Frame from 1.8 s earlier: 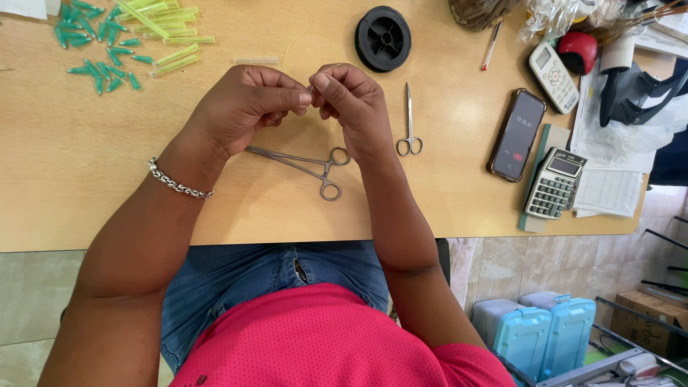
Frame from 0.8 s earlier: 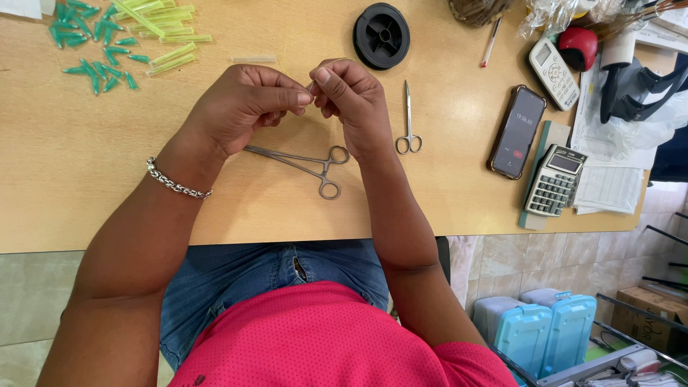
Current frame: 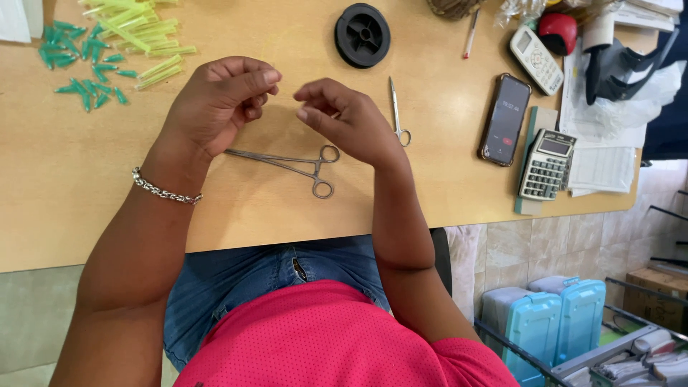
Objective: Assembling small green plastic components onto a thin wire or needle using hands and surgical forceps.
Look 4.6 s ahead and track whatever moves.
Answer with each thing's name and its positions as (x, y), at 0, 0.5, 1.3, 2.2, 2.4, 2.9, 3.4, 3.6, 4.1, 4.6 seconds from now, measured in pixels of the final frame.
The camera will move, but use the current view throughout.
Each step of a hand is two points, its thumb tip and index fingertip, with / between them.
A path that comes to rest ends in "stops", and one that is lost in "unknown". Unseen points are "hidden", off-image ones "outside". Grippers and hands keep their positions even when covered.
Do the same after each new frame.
steel surgical forceps: (288, 163) (277, 170) (309, 149) (277, 93) (282, 92) (281, 93) (282, 94) (283, 94) (283, 94) (274, 105)
thin yellow thread: (279, 45) (275, 37) (254, 20) hidden hidden hidden hidden hidden hidden hidden
left hand: (277, 77)/(274, 79) (274, 72)/(273, 73) (257, 54)/(255, 55) (271, 70)/(270, 66) (270, 71)/(272, 66) (270, 70)/(271, 67) (266, 70)/(270, 65) (267, 69)/(269, 65) (272, 71)/(270, 69) (243, 48)/(241, 38)
right hand: (303, 111)/(299, 97) (324, 188)/(322, 159) (320, 219)/(331, 181) (335, 149)/(285, 157) (338, 148)/(289, 157) (334, 149)/(293, 159) (322, 156)/(301, 163) (310, 159)/(309, 164) (316, 152)/(303, 165) (321, 162)/(291, 172)

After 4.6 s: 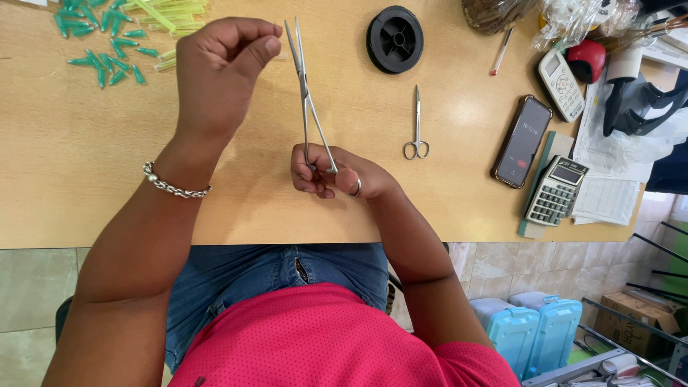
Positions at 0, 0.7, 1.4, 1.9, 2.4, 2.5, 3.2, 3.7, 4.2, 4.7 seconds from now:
steel surgical forceps: (308, 109) (320, 104) (321, 106) (319, 102) (326, 101) (323, 101) (318, 118) (315, 115) stops
thin metal needle: (283, 30) hidden hidden hidden (273, 30) (272, 28) (275, 61) (277, 64) stops
left hand: (279, 41)/(279, 30) (307, 75)/(308, 68) (304, 75)/(305, 70) (303, 71)/(303, 67) (275, 48)/(275, 37) (273, 45)/(274, 36) (271, 63)/(274, 54) (275, 72)/(278, 63) stops
right hand: (353, 176)/(313, 177) (372, 164)/(317, 173) (375, 157)/(331, 174) (354, 161)/(333, 174) (355, 172)/(335, 169) (352, 176)/(336, 172) (330, 190)/(350, 170) (325, 183)/(349, 168) (320, 183)/(348, 170) (318, 183)/(347, 170)

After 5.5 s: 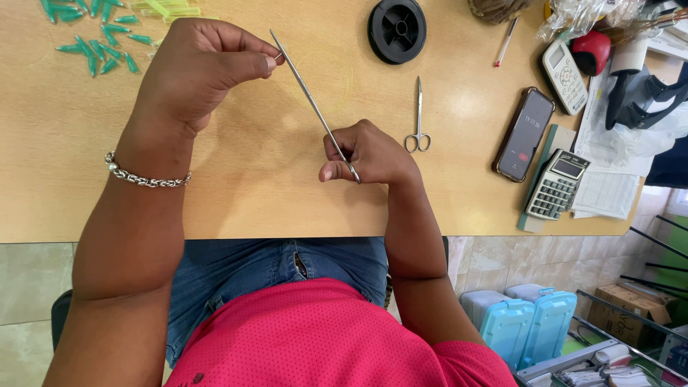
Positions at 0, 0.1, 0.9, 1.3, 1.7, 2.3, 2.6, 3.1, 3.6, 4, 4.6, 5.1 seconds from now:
steel surgical forceps: (315, 106) (315, 107) (330, 168) (350, 156) stops
thin yellow thread: (348, 77) (349, 78) (311, 59) (293, 50) (303, 66) (315, 87) (312, 83) (307, 74) (293, 49) (288, 37) (283, 30) (310, 67)
left hand: (274, 66)/(278, 53) (273, 66)/(277, 54) (251, 39)/(258, 21) (261, 47)/(265, 38) (300, 82)/(300, 77) (306, 93)/(312, 89) (309, 94)/(313, 92) (310, 81)/(314, 72) (295, 67)/(303, 36) (295, 72)/(304, 39) (294, 65)/(300, 29) (311, 96)/(323, 68)
right hand: (318, 175)/(347, 164) (317, 175)/(346, 164) (361, 205)/(364, 161) (377, 154)/(375, 136) (322, 61)/(315, 57) (341, 70)/(325, 78) (330, 71)/(319, 71) (319, 85)/(313, 86) (312, 92)/(307, 88) (318, 88)/(311, 83) (317, 87)/(308, 86) (338, 69)/(337, 72)

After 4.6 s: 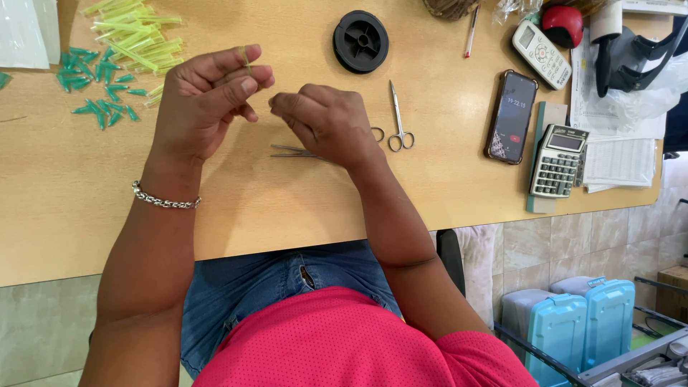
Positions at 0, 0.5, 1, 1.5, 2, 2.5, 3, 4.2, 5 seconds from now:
thin yellow thread: (246, 59) (275, 86) (281, 72) (285, 76) (277, 85) (297, 94) (286, 112) (280, 86) hidden
left hand: (260, 86)/(262, 56) (280, 111)/(288, 85) (278, 89)/(285, 69) (274, 87)/(290, 76) (279, 98)/(288, 90) (277, 103)/(281, 82) (283, 111)/(282, 81) (279, 89)/(277, 90) (287, 100)/(288, 105)
right hand: (286, 103)/(277, 102) (301, 83)/(299, 86) (291, 89)/(290, 92) (292, 87)/(294, 92) (299, 86)/(292, 57) (298, 99)/(294, 67) (286, 107)/(285, 107) (281, 108)/(295, 68) (286, 112)/(270, 79)

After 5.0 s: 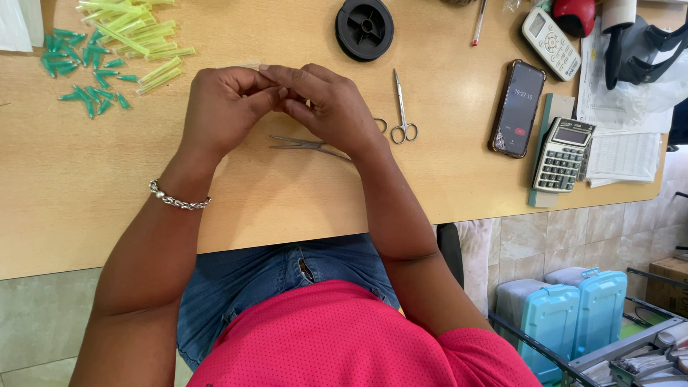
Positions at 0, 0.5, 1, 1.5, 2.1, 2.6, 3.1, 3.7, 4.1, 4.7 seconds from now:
thin metal needle: hidden hidden hidden hidden (273, 69) (280, 75) (280, 78) (281, 82) (278, 79) (272, 74)
thin yellow thread: hidden hidden hidden (380, 25) (295, 67) (288, 74) (286, 78) (284, 81) (282, 85) (279, 74)
left hand: (286, 90)/(288, 95) (275, 94)/(273, 90) (271, 93)/(271, 94) (193, 22)/(191, 19) (266, 69)/(269, 69) (274, 77)/(281, 69) (276, 80)/(280, 71) (277, 83)/(282, 78) (275, 85)/(280, 82) (267, 76)/(282, 68)
right hand: (285, 102)/(269, 67) (277, 99)/(269, 79) (281, 92)/(277, 85) (384, 29)/(383, 28) (305, 66)/(303, 66) (300, 71)/(299, 70) (297, 73)/(297, 73) (291, 78)/(291, 74) (285, 87)/(283, 72) (291, 91)/(297, 47)

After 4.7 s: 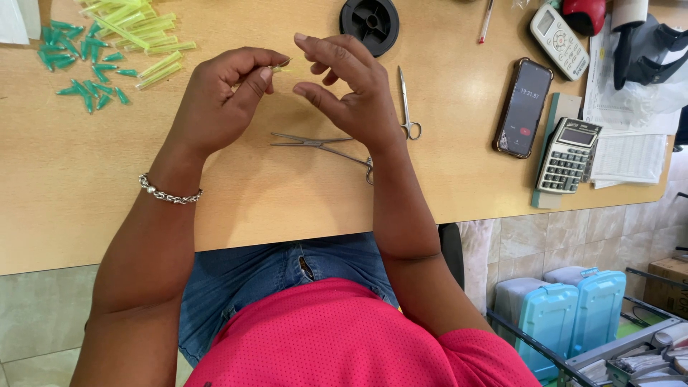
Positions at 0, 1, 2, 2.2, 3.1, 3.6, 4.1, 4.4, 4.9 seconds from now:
thin metal needle: (275, 69) (287, 92) (291, 91) (291, 91) (294, 91) (288, 90) (291, 88) (290, 87) (287, 83)
thin yellow thread: (282, 69) (288, 96) (293, 93) (293, 93) (296, 90) (291, 91) (294, 87) (297, 84) (293, 81)
left hand: (270, 71)/(285, 63) (287, 94)/(282, 104) (289, 92)/(288, 95) (289, 91)/(288, 95) (291, 94)/(294, 99) (284, 90)/(288, 97) (286, 90)/(295, 89) (286, 89)/(290, 85) (282, 86)/(289, 82)
right hand: (294, 87)/(301, 42) (287, 109)/(286, 82) (295, 95)/(296, 80) (294, 97)/(293, 77) (297, 92)/(293, 81) (293, 96)/(291, 79) (304, 88)/(310, 83) (308, 86)/(332, 80) (302, 87)/(303, 62)

